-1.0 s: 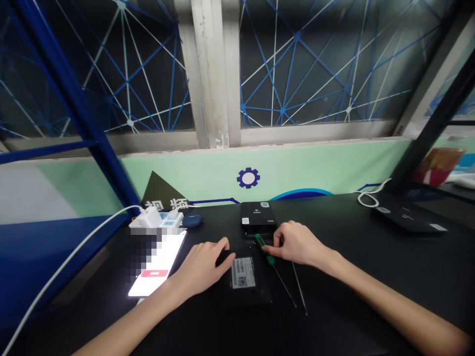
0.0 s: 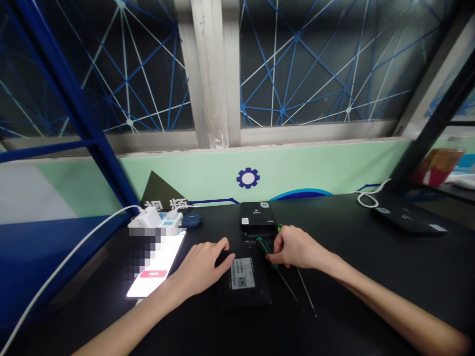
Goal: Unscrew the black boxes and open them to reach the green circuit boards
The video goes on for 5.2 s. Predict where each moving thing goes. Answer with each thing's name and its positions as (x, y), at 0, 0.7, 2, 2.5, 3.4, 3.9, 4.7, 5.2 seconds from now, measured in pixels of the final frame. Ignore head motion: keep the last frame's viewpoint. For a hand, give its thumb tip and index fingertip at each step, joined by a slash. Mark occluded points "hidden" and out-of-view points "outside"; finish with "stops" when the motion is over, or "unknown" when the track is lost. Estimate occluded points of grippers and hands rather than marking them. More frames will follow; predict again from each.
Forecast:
dark green screwdriver: (275, 266) (272, 235) (267, 225) (251, 222) (252, 220) (251, 216) (258, 219) (257, 220)
left hand: (233, 253)/(226, 255) (233, 253)/(226, 255) (232, 254)/(226, 256) (232, 255)/(225, 256) (251, 317)/(243, 250) (243, 313)/(241, 252) (237, 321)/(244, 248) (235, 323)/(247, 249)
right hand: (271, 258)/(283, 265) (268, 231)/(281, 242) (264, 225)/(265, 222) (246, 223)/(251, 219) (246, 225)/(249, 220) (245, 218)/(249, 215) (250, 213)/(259, 220) (249, 217)/(260, 222)

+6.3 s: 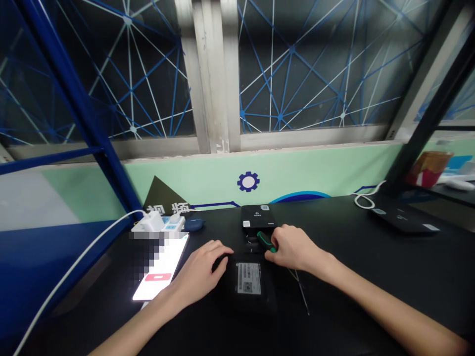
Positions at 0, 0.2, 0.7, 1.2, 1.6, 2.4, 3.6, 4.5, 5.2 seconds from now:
dark green screwdriver: (275, 253) (276, 252) (276, 262) (283, 285) stops
black box cover with white label: (249, 280) (249, 280) (249, 280) (250, 280) (251, 281) (253, 224) stops
green circuit board: hidden hidden hidden hidden hidden (247, 285) (247, 285) (243, 275) (247, 278)
black box base shell: hidden hidden hidden hidden hidden (249, 293) (249, 293) (244, 286) (251, 284)
left hand: (227, 256)/(235, 255) (226, 257)/(227, 262) (225, 258)/(209, 271) (223, 254)/(209, 272) (220, 256)/(207, 271) (217, 259)/(209, 272) (227, 261)/(208, 274) (225, 252)/(207, 269) (224, 255)/(212, 270)
right hand: (272, 251)/(282, 252) (271, 249)/(282, 252) (268, 244)/(279, 251) (262, 306)/(244, 262) (268, 322)/(240, 268) (256, 241)/(251, 217) (260, 236)/(256, 229) (260, 262)/(259, 261) (264, 267)/(262, 263)

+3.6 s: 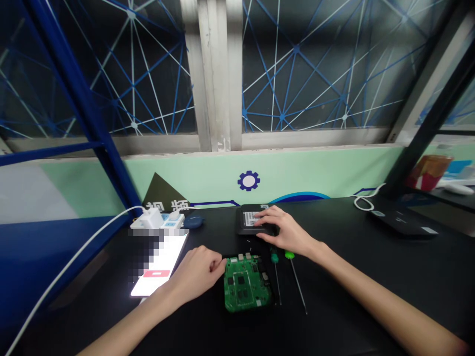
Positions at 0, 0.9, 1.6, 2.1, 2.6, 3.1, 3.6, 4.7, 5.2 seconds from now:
green circuit board: (246, 284) (241, 274) (246, 277) (245, 276) (247, 273) (245, 268) (248, 263) (278, 223) (276, 225)
black box base shell: (247, 292) (243, 284) (253, 281) stops
left hand: (226, 259)/(207, 272) (224, 250)/(206, 266) (223, 253)/(211, 268) (216, 255)/(209, 265) (218, 254)/(209, 265) (216, 256)/(208, 266) (218, 255)/(209, 266) (218, 262)/(215, 272) (220, 262)/(214, 273)
right hand: (260, 236)/(255, 228) (259, 261)/(258, 260) (263, 266)/(261, 262) (257, 268)/(254, 255) (260, 270)/(261, 257) (261, 267)/(262, 260) (263, 261)/(261, 258) (274, 232)/(274, 224) (271, 235)/(272, 226)

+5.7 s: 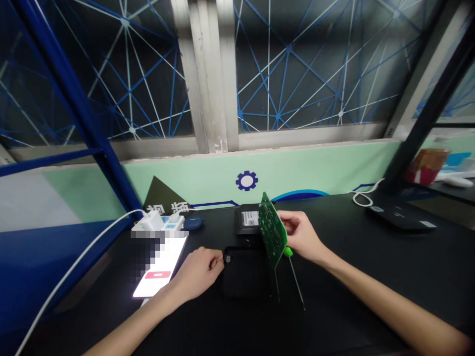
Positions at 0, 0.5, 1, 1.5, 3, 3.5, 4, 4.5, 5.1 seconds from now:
black box cover with white label: (250, 220) (250, 220) (250, 220) (250, 220) (250, 220) (249, 220) (249, 219) (251, 217) (254, 263)
green circuit board: (272, 230) (273, 234) (251, 262) (244, 266) (251, 273) stops
left hand: (219, 261)/(212, 272) (217, 261)/(210, 271) (217, 264)/(216, 278) (216, 263)/(216, 278) (222, 259)/(212, 273) (225, 264)/(229, 240) (225, 265)/(230, 245) stops
right hand: (267, 237)/(267, 230) (269, 240)/(268, 234) (260, 258)/(259, 256) (262, 261)/(260, 261) (263, 240)/(257, 239) (253, 236)/(246, 208) (253, 239)/(245, 212) (253, 237)/(249, 209) (268, 298)/(250, 254)

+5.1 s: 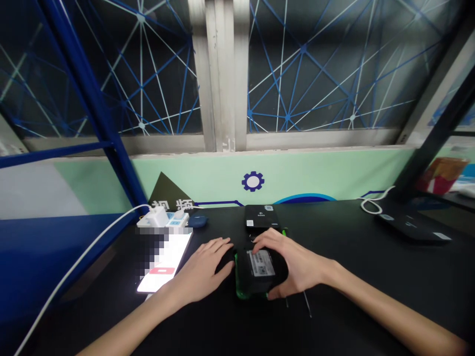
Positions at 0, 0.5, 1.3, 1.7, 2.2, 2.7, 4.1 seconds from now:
right hand: (275, 302)/(257, 256) (266, 307)/(250, 259) (260, 307)/(248, 257) (261, 309)/(247, 257) (260, 294)/(250, 252) (267, 298)/(252, 252) (257, 300)/(242, 267)

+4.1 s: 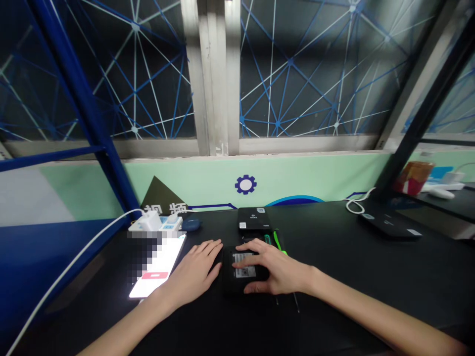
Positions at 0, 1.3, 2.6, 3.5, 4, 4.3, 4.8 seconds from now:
lime green screwdriver: (282, 250) (282, 250) (290, 243) (272, 222) (267, 226) (269, 227) (264, 225)
left hand: (220, 263)/(225, 245) (222, 261)/(228, 243) (233, 274)/(233, 245) (234, 287)/(233, 250) stops
right hand: (249, 298)/(235, 267) (258, 262)/(250, 252) (280, 226)/(284, 219) (280, 215)/(282, 209) (275, 219)/(276, 212) (277, 217)/(277, 212) (274, 220)/(274, 213)

